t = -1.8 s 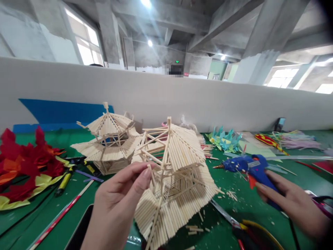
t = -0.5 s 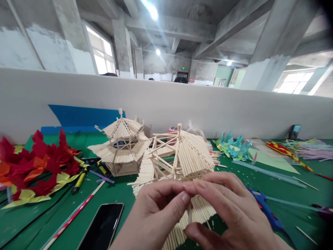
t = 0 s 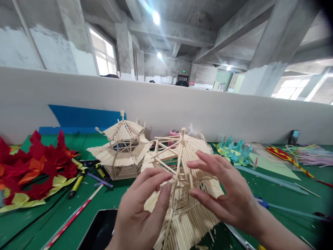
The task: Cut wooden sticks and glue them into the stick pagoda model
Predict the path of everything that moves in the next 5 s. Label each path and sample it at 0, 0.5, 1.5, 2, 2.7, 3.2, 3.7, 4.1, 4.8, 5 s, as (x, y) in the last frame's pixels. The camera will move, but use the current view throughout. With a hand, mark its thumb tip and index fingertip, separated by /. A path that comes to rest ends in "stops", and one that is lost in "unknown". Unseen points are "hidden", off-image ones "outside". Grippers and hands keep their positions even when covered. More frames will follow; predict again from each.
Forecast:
short wooden stick: (191, 178) (186, 176) (184, 169) (187, 169) (186, 168) (187, 168) (187, 169) stops
left hand: (168, 189)/(176, 179) (170, 193)/(187, 177) (171, 188)/(184, 173) (171, 187)/(184, 173) (173, 185)/(185, 173) (175, 183)/(185, 171) (177, 183)/(187, 171) (175, 183)/(187, 172) (173, 182)/(187, 169) (165, 179)/(181, 165)
right hand: (197, 191)/(200, 154) (189, 186)/(185, 155) (190, 183)/(191, 148) (191, 184)/(190, 153) (191, 182)/(192, 149) (191, 182)/(192, 148) (191, 183)/(193, 149) (191, 183)/(191, 149) (190, 187)/(191, 151) (190, 188)/(191, 151)

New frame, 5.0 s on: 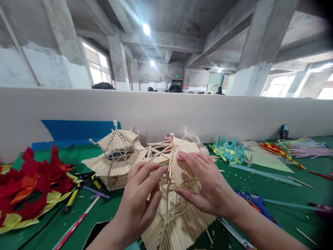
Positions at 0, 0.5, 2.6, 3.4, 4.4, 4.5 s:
left hand: (156, 184)/(169, 169) (160, 184)/(175, 174) outside outside unknown
right hand: (179, 191)/(178, 156) (179, 188)/(177, 156) (242, 238)/(230, 222) outside/(217, 242) outside outside

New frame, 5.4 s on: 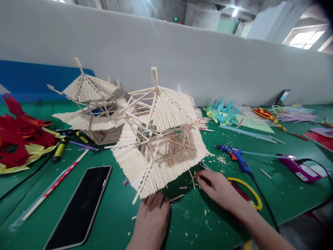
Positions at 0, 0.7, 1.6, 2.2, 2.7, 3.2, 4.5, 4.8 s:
short wooden stick: hidden hidden hidden hidden (187, 180) (147, 152) (144, 126) (145, 122)
left hand: (166, 204)/(169, 206) (196, 189)/(196, 184) (181, 197)/(184, 188) unknown
right hand: (201, 180)/(195, 181) (202, 183)/(196, 187) (186, 171)/(187, 168) (200, 179)/(197, 182) (190, 176)/(190, 181) (159, 165)/(148, 118) (158, 135)/(143, 95) (158, 133)/(151, 87)

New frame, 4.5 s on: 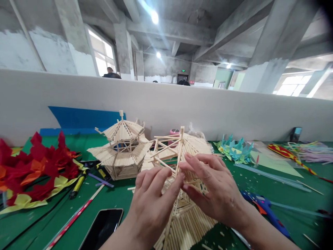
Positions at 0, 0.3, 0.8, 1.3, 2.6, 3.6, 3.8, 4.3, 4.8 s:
short wooden stick: (182, 178) (182, 174) (183, 173) (183, 172) (181, 175) (182, 176) (184, 186) (179, 179) (182, 179)
left hand: (172, 188)/(183, 176) (170, 186)/(184, 175) (169, 187)/(183, 176) (169, 185)/(182, 174) (166, 180)/(188, 169) (164, 190)/(179, 179) (175, 197)/(185, 187) (180, 177)/(178, 188) (174, 180)/(177, 184)
right hand: (189, 185)/(186, 157) (188, 182)/(193, 152) (189, 184)/(192, 151) (189, 182)/(192, 150) (187, 182)/(187, 154) (197, 184)/(203, 165) (198, 187)/(198, 153) (190, 188)/(193, 152) (187, 186)/(188, 158)

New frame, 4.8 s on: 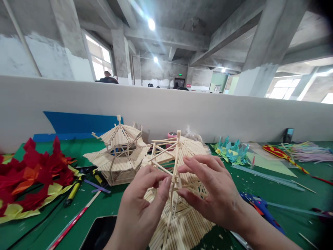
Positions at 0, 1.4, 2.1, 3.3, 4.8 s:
left hand: (171, 183)/(174, 187) (166, 188)/(178, 178) (160, 185)/(180, 176) stops
right hand: (184, 189)/(184, 161) (184, 185)/(186, 158) (185, 185)/(187, 163) (188, 187)/(190, 171) (183, 189)/(186, 176)

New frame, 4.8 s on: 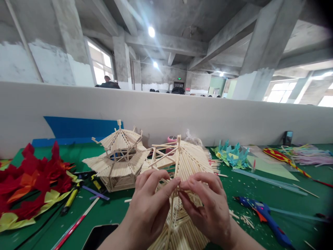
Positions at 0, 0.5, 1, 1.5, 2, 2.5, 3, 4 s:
left hand: (162, 193)/(181, 181) (162, 194)/(181, 181) (164, 195)/(180, 183) (163, 194)/(180, 184) (170, 190)/(171, 196) (184, 185)/(177, 193) (180, 182)/(179, 194) (179, 192)/(177, 195)
right hand: (185, 195)/(188, 182) (184, 195)/(186, 191) (185, 196)/(187, 192) (185, 196)/(187, 188) (187, 193)/(193, 181) (188, 192)/(194, 176) (189, 191)/(195, 173) (187, 199)/(187, 190)

